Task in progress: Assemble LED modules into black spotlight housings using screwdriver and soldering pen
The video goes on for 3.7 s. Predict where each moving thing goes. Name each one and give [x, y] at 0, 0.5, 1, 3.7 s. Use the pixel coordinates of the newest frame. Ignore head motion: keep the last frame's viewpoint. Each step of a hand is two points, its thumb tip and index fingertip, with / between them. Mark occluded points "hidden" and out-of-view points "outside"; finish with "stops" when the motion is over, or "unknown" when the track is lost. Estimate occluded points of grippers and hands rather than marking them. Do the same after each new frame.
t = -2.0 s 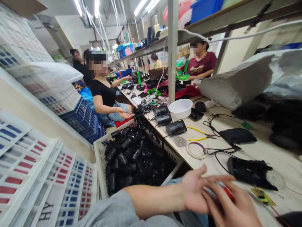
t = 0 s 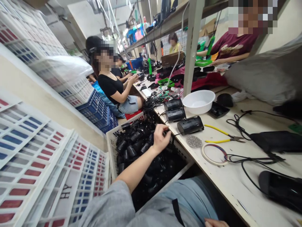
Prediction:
left hand: [170, 130]/[169, 128] [254, 175]/[264, 175] outside outside

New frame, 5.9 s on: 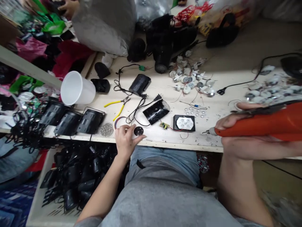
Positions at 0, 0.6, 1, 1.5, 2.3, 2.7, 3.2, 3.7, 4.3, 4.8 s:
orange electric screwdriver: [262, 124] outside outside outside outside [297, 123] [290, 117] [273, 110] [264, 103] [275, 117]
left hand: [143, 134]/[135, 125] [209, 131]/[204, 130] [209, 129]/[205, 129] [201, 130]/[198, 122] [187, 123]/[188, 115] [188, 124]/[188, 117] [187, 125]/[188, 118] [188, 126]/[191, 118] [187, 126]/[191, 119] [190, 125]/[190, 118]
right hand: outside/[243, 110] outside/[265, 109] outside/[282, 108] unknown

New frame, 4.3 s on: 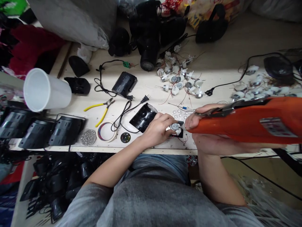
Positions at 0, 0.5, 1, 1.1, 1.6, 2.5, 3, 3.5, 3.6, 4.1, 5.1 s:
orange electric screwdriver: [250, 120] [261, 143] [236, 115] [233, 113] [233, 113] [264, 121] [285, 127] [245, 91] [263, 76] stops
left hand: [175, 131]/[179, 123] [177, 133]/[177, 125] [173, 129]/[172, 123] [172, 129]/[172, 124] [173, 129]/[172, 123] [171, 125]/[170, 127] [174, 126]/[172, 127] [177, 129]/[174, 132] [177, 129]/[175, 132] [179, 127]/[176, 129] [182, 114]/[174, 116]
right hand: [288, 151]/[202, 111] outside/[242, 119] [269, 136]/[187, 106] [266, 133]/[186, 105] [252, 132]/[186, 106] [289, 146]/[200, 106] outside/[225, 106] [227, 110]/[226, 97] [203, 119]/[211, 111] [180, 128]/[178, 130] [181, 128]/[184, 123]

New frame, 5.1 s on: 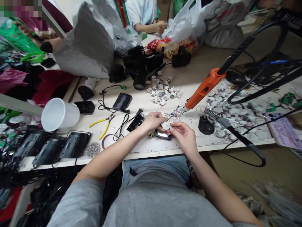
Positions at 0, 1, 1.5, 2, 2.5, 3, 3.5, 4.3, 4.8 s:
small white geared motor: [166, 125] [173, 132] hidden hidden hidden hidden hidden [177, 93] [177, 93]
small white geared motor: hidden hidden hidden hidden hidden hidden [175, 91] [162, 118] [165, 127]
left hand: [169, 119]/[162, 120] [174, 127]/[170, 131] [158, 131]/[159, 135] [165, 112]/[165, 116] [182, 124]/[180, 124] [181, 112]/[188, 105] [168, 102]/[173, 102] [164, 121]/[160, 122] [161, 139]/[162, 123]
right hand: [168, 128]/[171, 125] [163, 137]/[169, 135] [222, 111]/[243, 100] [175, 123]/[175, 122] [182, 115]/[180, 118] [183, 111]/[187, 111] [185, 109]/[184, 113] [164, 122]/[165, 120] [165, 130]/[169, 128]

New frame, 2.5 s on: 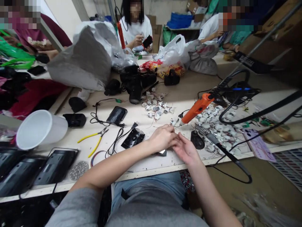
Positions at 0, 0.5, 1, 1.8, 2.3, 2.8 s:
small white geared motor: hidden hidden [169, 108] [160, 136] [161, 144] [159, 145]
left hand: [176, 140]/[174, 140] [174, 128]/[180, 120] [162, 117]/[167, 118] [161, 138]/[156, 139] [157, 156]/[157, 139] [160, 156]/[158, 141]
right hand: [176, 132]/[174, 134] [176, 126]/[180, 126] [178, 125]/[177, 128] [161, 140]/[161, 136] [161, 146]/[164, 144] [160, 147]/[155, 142]

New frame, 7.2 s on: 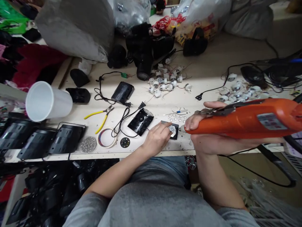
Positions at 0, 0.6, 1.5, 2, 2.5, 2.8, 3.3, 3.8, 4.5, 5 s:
orange electric screwdriver: [245, 120] [230, 119] [242, 143] [234, 146] [226, 150] [210, 116] [197, 114] [240, 132] [221, 135] [215, 131]
round white LED plate: [172, 131] [172, 130] [168, 130] [168, 130] [168, 130] [169, 131] [169, 130] [170, 130] [162, 125] [149, 128]
small white geared motor: [172, 129] [172, 128] [168, 128] [168, 128] [168, 128] [168, 128] [167, 129] [170, 129] [164, 123] hidden
small yellow circuit board: [154, 134] [154, 134] [154, 134] [154, 134] [154, 134] hidden hidden hidden hidden [151, 140]
left hand: [173, 133]/[172, 137] [173, 133]/[171, 137] [167, 133]/[165, 136] [171, 137]/[166, 145] [164, 132]/[167, 141] [167, 136]/[164, 124] [170, 134]/[167, 124] [172, 136]/[173, 122] [163, 126]/[162, 119] [147, 129]/[148, 120]
right hand: [272, 143]/[199, 104] [257, 145]/[192, 114] [284, 162]/[231, 123] unknown

